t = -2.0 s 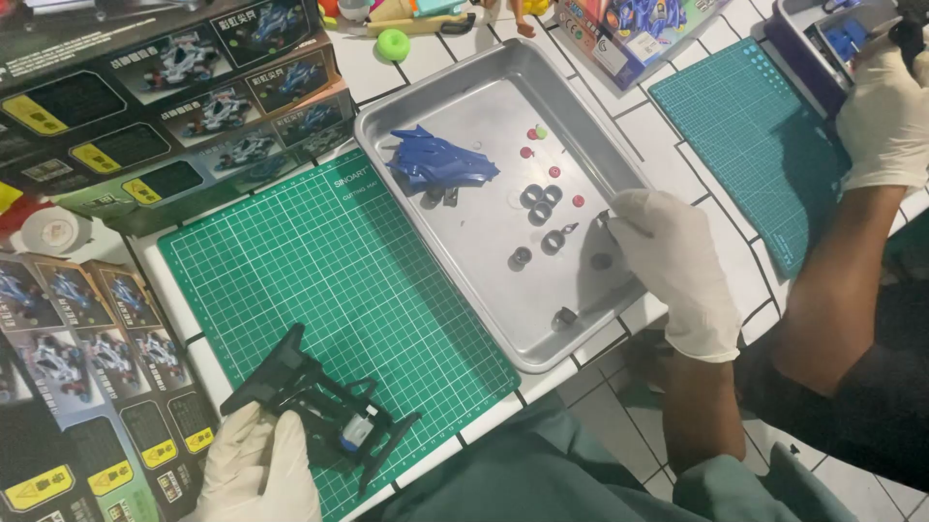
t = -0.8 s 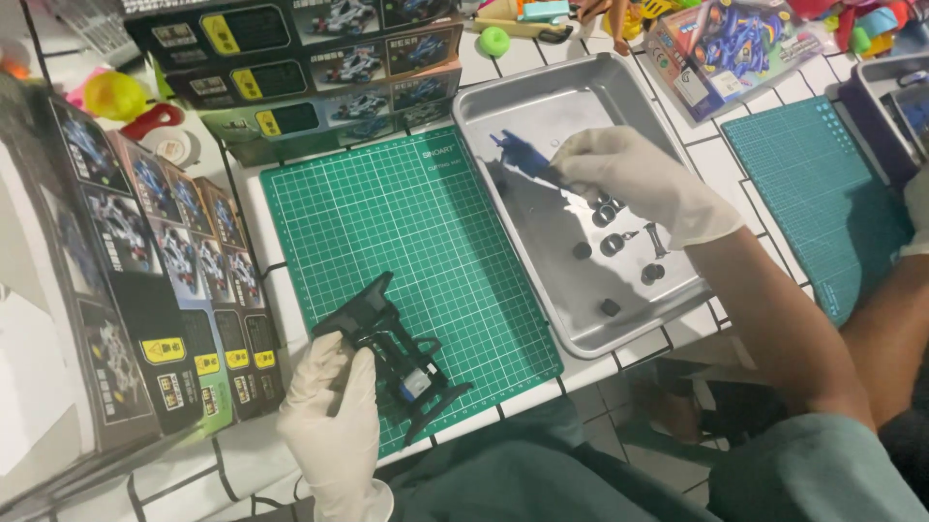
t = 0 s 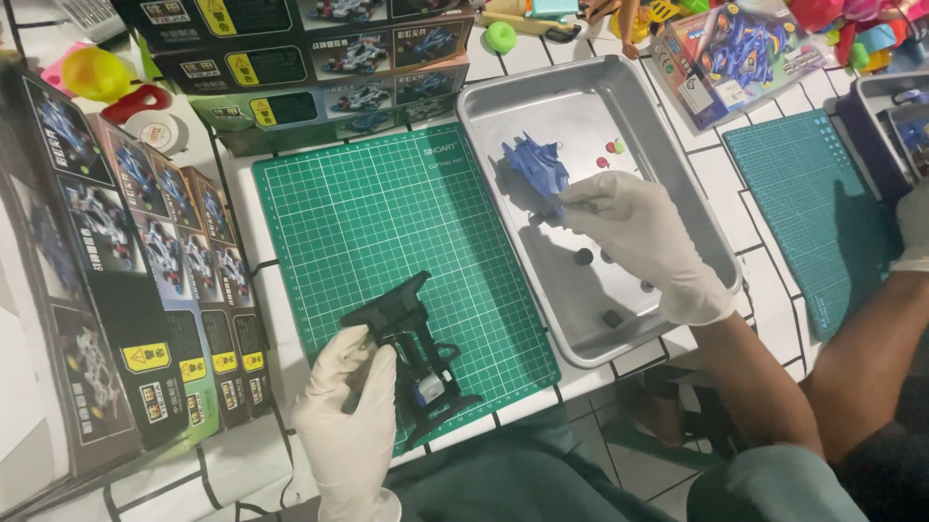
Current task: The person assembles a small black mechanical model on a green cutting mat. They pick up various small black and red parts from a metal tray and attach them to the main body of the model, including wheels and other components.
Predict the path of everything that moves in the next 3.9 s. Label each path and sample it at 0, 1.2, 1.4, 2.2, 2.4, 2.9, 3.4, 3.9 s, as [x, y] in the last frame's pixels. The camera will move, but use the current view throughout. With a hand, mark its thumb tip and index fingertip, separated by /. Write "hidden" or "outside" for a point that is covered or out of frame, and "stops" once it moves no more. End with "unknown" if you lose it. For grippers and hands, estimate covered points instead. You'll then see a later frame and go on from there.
small black gear cover: hidden [555, 249] [569, 253] [532, 286] [476, 322] [401, 324] [400, 325] [394, 329]
left hand: [388, 355]/[362, 331] [389, 355]/[363, 329] [387, 353]/[362, 327] [397, 354]/[372, 323] [398, 354]/[375, 324] [403, 357]/[387, 329] [401, 357]/[391, 328] [397, 351]/[387, 334]
right hand: [561, 218]/[561, 199] [553, 260]/[536, 242] [571, 255]/[555, 242] [541, 294]/[512, 272] [484, 319]/[462, 292] [444, 318]/[412, 309] [437, 318]/[411, 312] [428, 330]/[403, 320]

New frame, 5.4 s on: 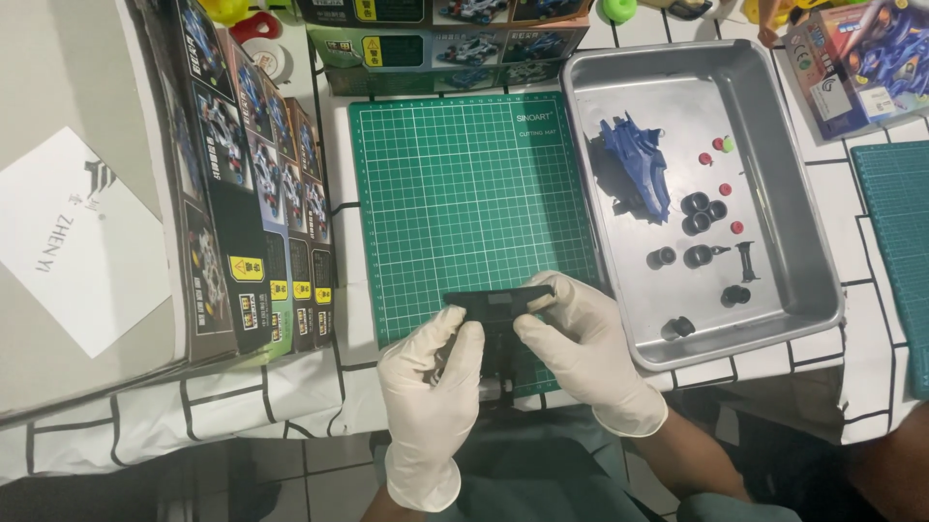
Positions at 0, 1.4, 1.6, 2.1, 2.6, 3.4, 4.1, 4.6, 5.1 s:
black model car chassis: [496, 341] [510, 354] [508, 359] [523, 378] [518, 364] [529, 364] [551, 360] [521, 341] [520, 338]
left hand: [477, 331]/[471, 313] [483, 357]/[484, 333] [500, 372]/[476, 322] [505, 382]/[503, 358] [488, 375]/[478, 349] [529, 374]/[507, 339] [511, 366]/[523, 352] [481, 345]/[481, 335] [483, 351]/[490, 324]
right hand: [518, 313]/[523, 319] [537, 359]/[520, 324] [542, 354]/[521, 327] [548, 369]/[526, 341] [544, 371]/[524, 330] [557, 352]/[529, 334] [546, 365]/[540, 343] [542, 352]/[526, 314] [549, 337]/[554, 321]

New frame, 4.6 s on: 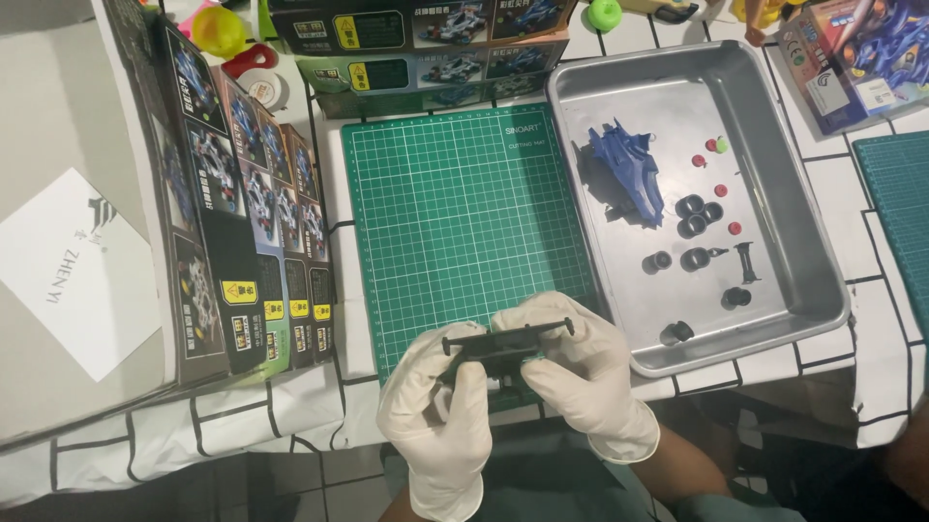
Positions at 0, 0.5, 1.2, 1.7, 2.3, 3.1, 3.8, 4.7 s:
black model car chassis: [505, 352] [504, 350] [471, 335] [482, 324] [475, 326] [477, 323] [473, 321] [483, 322]
black I-shaped clip: [746, 262] [746, 262] [746, 262] [746, 262] [747, 256] [532, 307] [475, 302] [484, 310]
left hand: [466, 358]/[466, 348] [466, 363]/[474, 336] [447, 334]/[429, 316] [462, 324]/[440, 279] [510, 405]/[448, 321] [496, 402]/[452, 326] [497, 406]/[446, 326] [496, 399]/[460, 306]
right hand: [524, 363]/[510, 325] [533, 347]/[537, 331] [536, 332]/[526, 281] [663, 320]/[637, 300] [750, 270]/[741, 230] [544, 307]/[535, 298] [487, 316]/[472, 305] [537, 319]/[499, 301]

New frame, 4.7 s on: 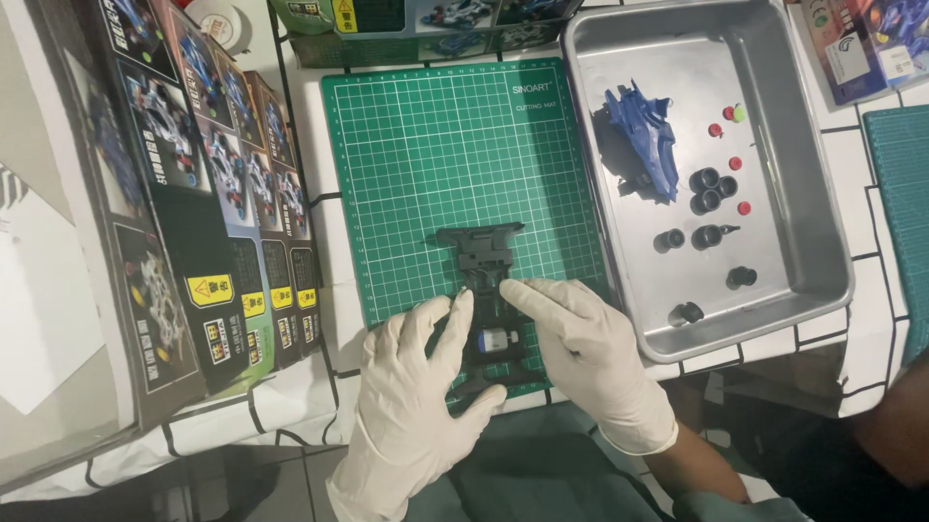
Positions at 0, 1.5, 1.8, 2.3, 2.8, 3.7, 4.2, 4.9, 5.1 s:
black model car chassis: [488, 307] [485, 306] [484, 305] [488, 307] [465, 297] [460, 280] stops
black I-shaped clip: [486, 291] [489, 280] [487, 270] hidden hidden hidden hidden hidden hidden
black rubber tire: [726, 186] [726, 186] [726, 186] [726, 186] [726, 186] [743, 184] [673, 243] [554, 343] [549, 337]
black wheel hub: [668, 241] [668, 241] [668, 241] [668, 241] [668, 241] [668, 241] [732, 241] [535, 344] [522, 345]
left hand: [502, 389]/[464, 291] [506, 384]/[472, 281] [508, 386]/[464, 276] [510, 390]/[470, 280] [499, 379]/[447, 305] [469, 373]/[433, 316] [499, 390]/[471, 333] [561, 347]/[556, 326] [553, 351]/[533, 329]
right hand: [549, 305]/[511, 288] [561, 300]/[509, 278] [564, 304]/[522, 269] [579, 328]/[556, 278] [662, 306]/[655, 283] [763, 194]/[736, 178] outside/[791, 224] [569, 362]/[571, 321] [576, 358]/[567, 317]

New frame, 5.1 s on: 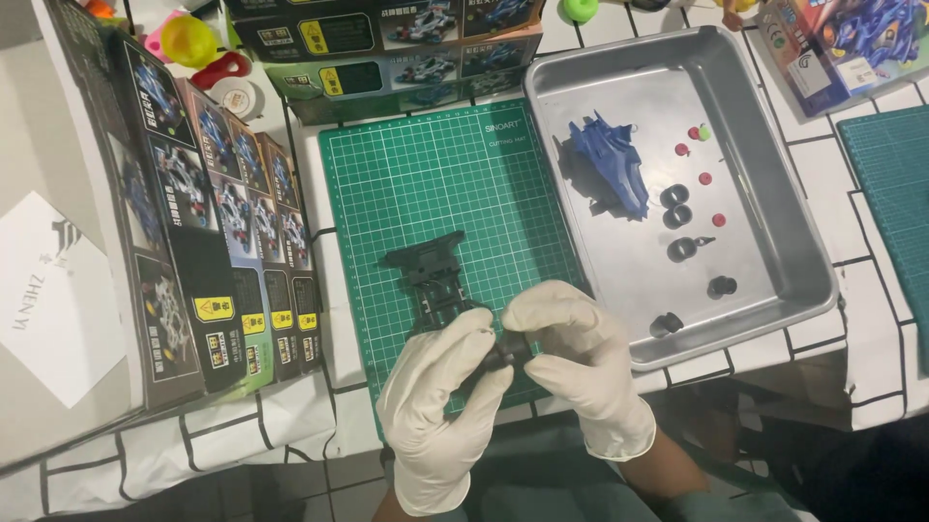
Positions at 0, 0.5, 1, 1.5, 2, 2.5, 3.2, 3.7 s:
black rubber tire: [517, 348] [499, 347] [498, 347] [496, 348] [497, 351] [496, 361] [502, 394] [500, 423]
black wheel hub: [493, 357] [486, 353] [490, 349] [489, 349] [491, 352] [491, 362] [497, 393] [496, 422]
left hand: [506, 356]/[480, 334] [484, 360]/[478, 332] [488, 363]/[478, 339] [488, 361]/[468, 340] [490, 363]/[474, 345] [496, 374]/[474, 358] [497, 404]/[482, 374] [496, 422]/[491, 409]
right hand: [528, 362]/[520, 326] [515, 351]/[496, 318] [505, 357]/[494, 316] [503, 357]/[497, 324] [505, 358]/[498, 325] [507, 370]/[496, 333] [504, 404]/[493, 360] [510, 428]/[503, 382]

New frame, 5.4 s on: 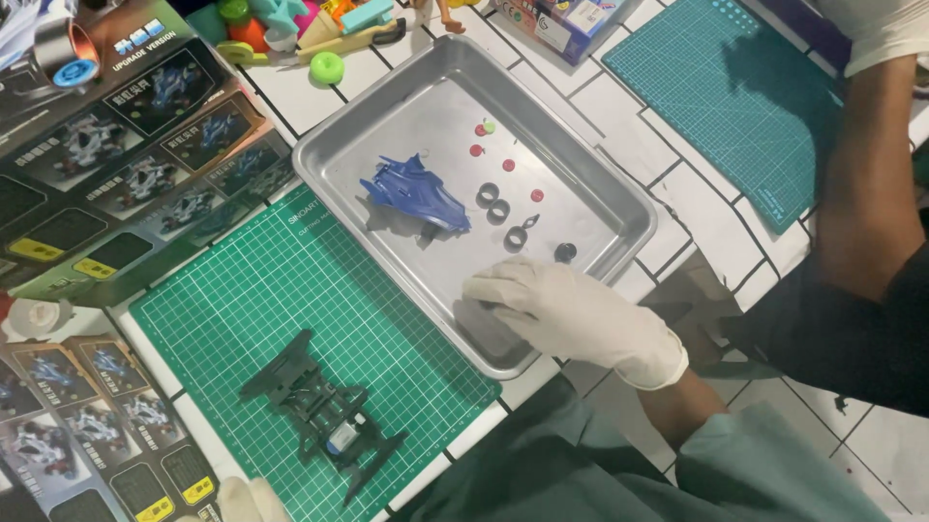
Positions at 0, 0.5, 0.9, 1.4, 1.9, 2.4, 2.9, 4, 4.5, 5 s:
black wheel hub: hidden [535, 301] [527, 230] [490, 289] [446, 362] [389, 454] [393, 456] [386, 492] outside hidden
black rubber tire: [515, 238] [515, 238] [515, 238] [512, 239] [465, 378] [399, 450] [404, 455] [403, 482] outside hidden
right hand: [498, 307]/[467, 292] [526, 313]/[505, 342] [524, 240]/[509, 224] [517, 246]/[497, 238] [447, 409]/[438, 382] [402, 478]/[385, 470] [407, 468]/[380, 445] [388, 483]/[362, 467] outside [427, 475]/[401, 454]

